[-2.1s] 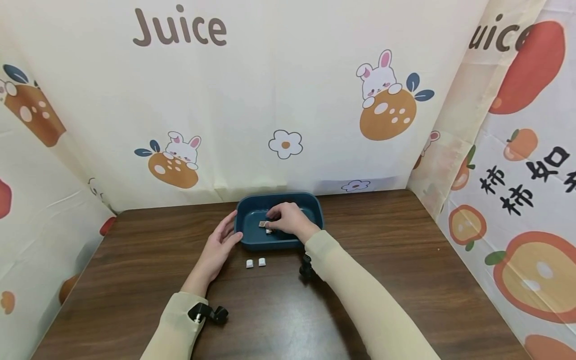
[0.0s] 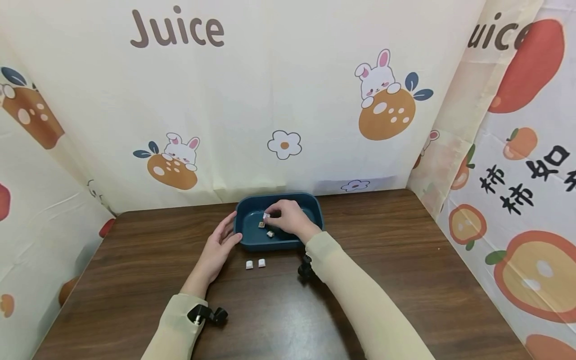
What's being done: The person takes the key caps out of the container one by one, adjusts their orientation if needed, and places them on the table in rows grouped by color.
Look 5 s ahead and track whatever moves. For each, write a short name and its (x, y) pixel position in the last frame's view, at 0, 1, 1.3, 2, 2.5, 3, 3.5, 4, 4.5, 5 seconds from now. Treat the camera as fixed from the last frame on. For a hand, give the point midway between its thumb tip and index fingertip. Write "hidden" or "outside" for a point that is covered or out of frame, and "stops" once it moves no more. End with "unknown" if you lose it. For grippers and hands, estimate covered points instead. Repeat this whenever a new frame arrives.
white key cap: (266, 216) (265, 217) (272, 225) (277, 248) (279, 254) (276, 264) stops
right hand: (263, 219) (263, 220) (270, 228) (276, 252) (278, 258) (275, 270) (273, 267) stops

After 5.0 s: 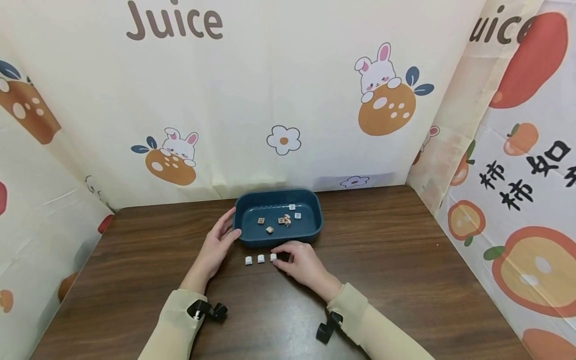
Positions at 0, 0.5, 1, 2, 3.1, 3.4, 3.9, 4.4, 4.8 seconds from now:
white key cap: (292, 207) (292, 207) (292, 207) (292, 207) (292, 207) (292, 207) (284, 211) (276, 212) (275, 213)
right hand: (272, 259) (272, 259) (272, 260) (277, 249) (277, 206) (279, 209) (276, 211) (272, 213) (272, 214)

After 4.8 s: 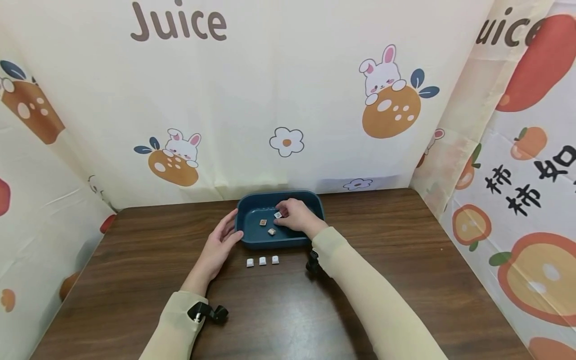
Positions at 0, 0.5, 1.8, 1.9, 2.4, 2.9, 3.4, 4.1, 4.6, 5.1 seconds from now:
white key cap: (277, 215) (278, 217) (271, 209) (270, 208) (283, 217) (288, 232) (293, 236) (292, 242) (292, 245) (292, 252)
right hand: (274, 216) (275, 220) (267, 212) (267, 210) (279, 220) (284, 234) (290, 239) (289, 245) (290, 249) (290, 256)

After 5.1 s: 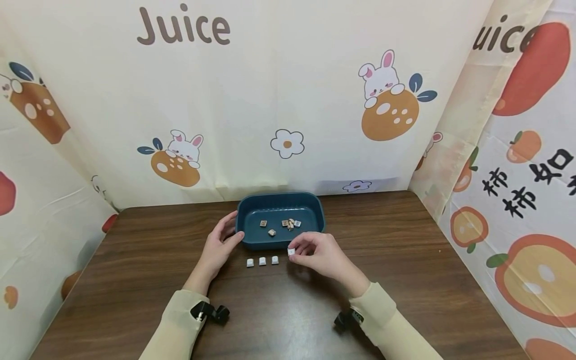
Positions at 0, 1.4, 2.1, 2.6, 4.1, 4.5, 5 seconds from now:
right hand: (289, 256) (285, 263) (286, 260) (286, 260) (286, 260) (288, 240) (285, 219)

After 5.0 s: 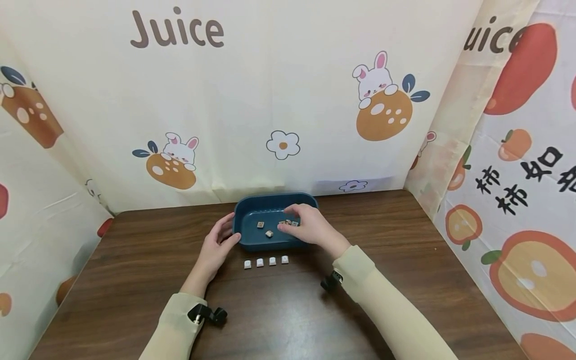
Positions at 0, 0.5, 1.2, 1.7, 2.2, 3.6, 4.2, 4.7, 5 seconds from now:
white key cap: (295, 224) (290, 222) (283, 219) (279, 217) (280, 215) (275, 217) (272, 215) (274, 220) (280, 228)
right hand: (281, 220) (280, 219) (276, 221) (275, 217) (277, 217) (273, 219) (268, 216) (272, 222) (277, 231)

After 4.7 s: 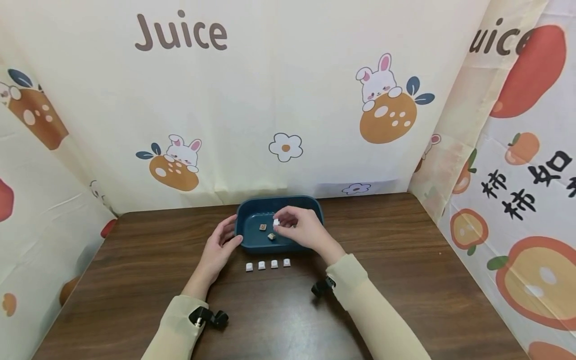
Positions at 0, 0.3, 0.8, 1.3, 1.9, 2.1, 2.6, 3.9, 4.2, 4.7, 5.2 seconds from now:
white key cap: (276, 222) (282, 230) (286, 234) (295, 239) (302, 243) (303, 248) (301, 259) stops
right hand: (274, 224) (279, 234) (285, 238) (293, 242) (301, 246) (302, 251) (299, 262) stops

